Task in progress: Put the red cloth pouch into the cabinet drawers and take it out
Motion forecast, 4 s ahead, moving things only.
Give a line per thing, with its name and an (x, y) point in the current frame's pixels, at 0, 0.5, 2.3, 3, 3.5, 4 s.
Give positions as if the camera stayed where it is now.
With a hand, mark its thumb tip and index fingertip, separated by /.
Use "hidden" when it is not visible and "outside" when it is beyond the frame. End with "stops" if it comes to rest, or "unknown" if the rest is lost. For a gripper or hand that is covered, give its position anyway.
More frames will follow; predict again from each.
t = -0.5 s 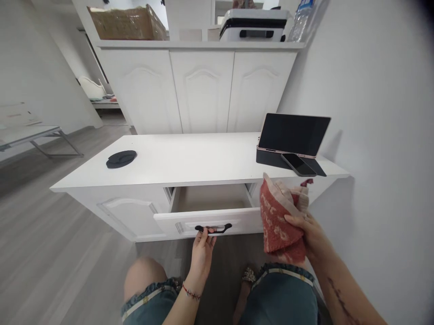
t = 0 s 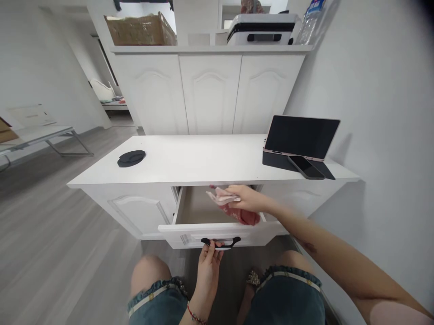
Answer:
red patterned cloth: (237, 208) (205, 222) (201, 223) (195, 219) (194, 204) hidden
white drawer with black handle: (220, 237) (221, 245) (221, 248) (221, 248) (223, 255) (222, 256)
left hand: (214, 241)/(214, 244) (214, 250)/(214, 253) (257, 304)/(260, 307) (216, 257)/(217, 257) (216, 264)/(219, 265) (216, 264)/(220, 265)
right hand: (229, 204)/(220, 196) (214, 237)/(209, 238) (217, 239)/(205, 240) (205, 227)/(195, 229) (203, 212)/(194, 211) unknown

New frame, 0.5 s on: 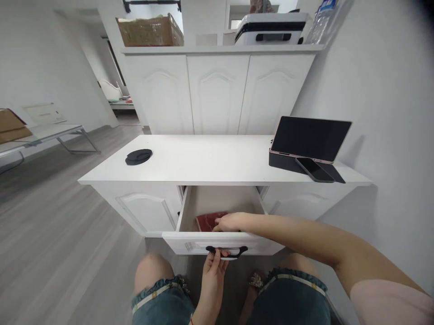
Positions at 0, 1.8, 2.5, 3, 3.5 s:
red patterned cloth: (210, 221) (206, 222) (199, 218) (199, 203) hidden
white drawer with black handle: (226, 245) (226, 248) (226, 248) (228, 255) (227, 256)
left hand: (219, 250)/(220, 253) (264, 305)/(267, 309) (221, 257)/(222, 257) (221, 264)/(224, 264) (222, 263)/(225, 265)
right hand: (219, 237)/(214, 238) (222, 239)/(210, 240) (210, 227)/(200, 228) (207, 211)/(198, 210) unknown

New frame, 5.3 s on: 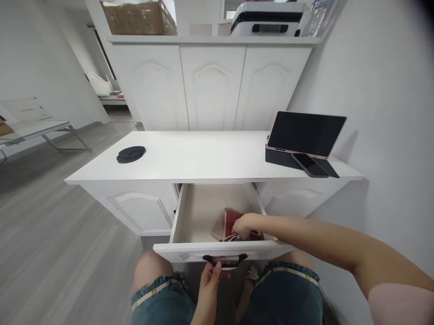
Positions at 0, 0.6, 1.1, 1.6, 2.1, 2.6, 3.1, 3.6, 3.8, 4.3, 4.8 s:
red patterned cloth: hidden (215, 225) (219, 208) (221, 202) (186, 222) (196, 217) (221, 218) (243, 222) (256, 224) (257, 225) (252, 223)
white drawer with black handle: (224, 253) (224, 253) (225, 251) (223, 238) (221, 221) stops
left hand: (220, 262)/(223, 265) (219, 262)/(222, 266) (219, 258)/(222, 264) (219, 246)/(221, 251) (224, 223)/(226, 224) (225, 218)/(231, 216) (222, 224)/(222, 220) (217, 225)/(219, 227) (217, 225)/(220, 228) (217, 225)/(219, 227) (217, 225)/(220, 224)

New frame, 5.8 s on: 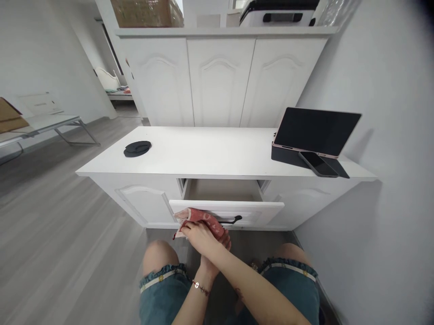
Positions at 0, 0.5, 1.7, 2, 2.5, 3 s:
red patterned cloth: (204, 225) (210, 229) (260, 224) (255, 230) (239, 243) (224, 256)
white drawer with black handle: (226, 214) (226, 214) (224, 213) (224, 213) (223, 210) (222, 200)
right hand: (191, 236)/(183, 231) (205, 238)/(195, 232) (252, 230)/(251, 224) (249, 232)/(249, 226) unknown

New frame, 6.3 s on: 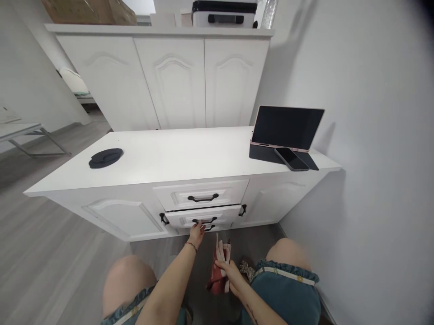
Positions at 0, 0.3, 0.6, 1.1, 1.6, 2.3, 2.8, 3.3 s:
red patterned cloth: hidden (219, 265) (224, 258) (233, 240) (228, 226) (221, 231) (216, 237) (207, 240)
white drawer with black handle: (204, 218) (204, 220) (205, 224) (206, 238) (206, 248) (207, 257) (208, 260) (207, 263)
left hand: (202, 221)/(199, 223) (202, 224)/(200, 226) (203, 229)/(201, 232) (204, 240)/(202, 245) (204, 253)/(203, 256) (204, 262)/(204, 263) (204, 266)/(204, 265) (204, 267)/(204, 267)

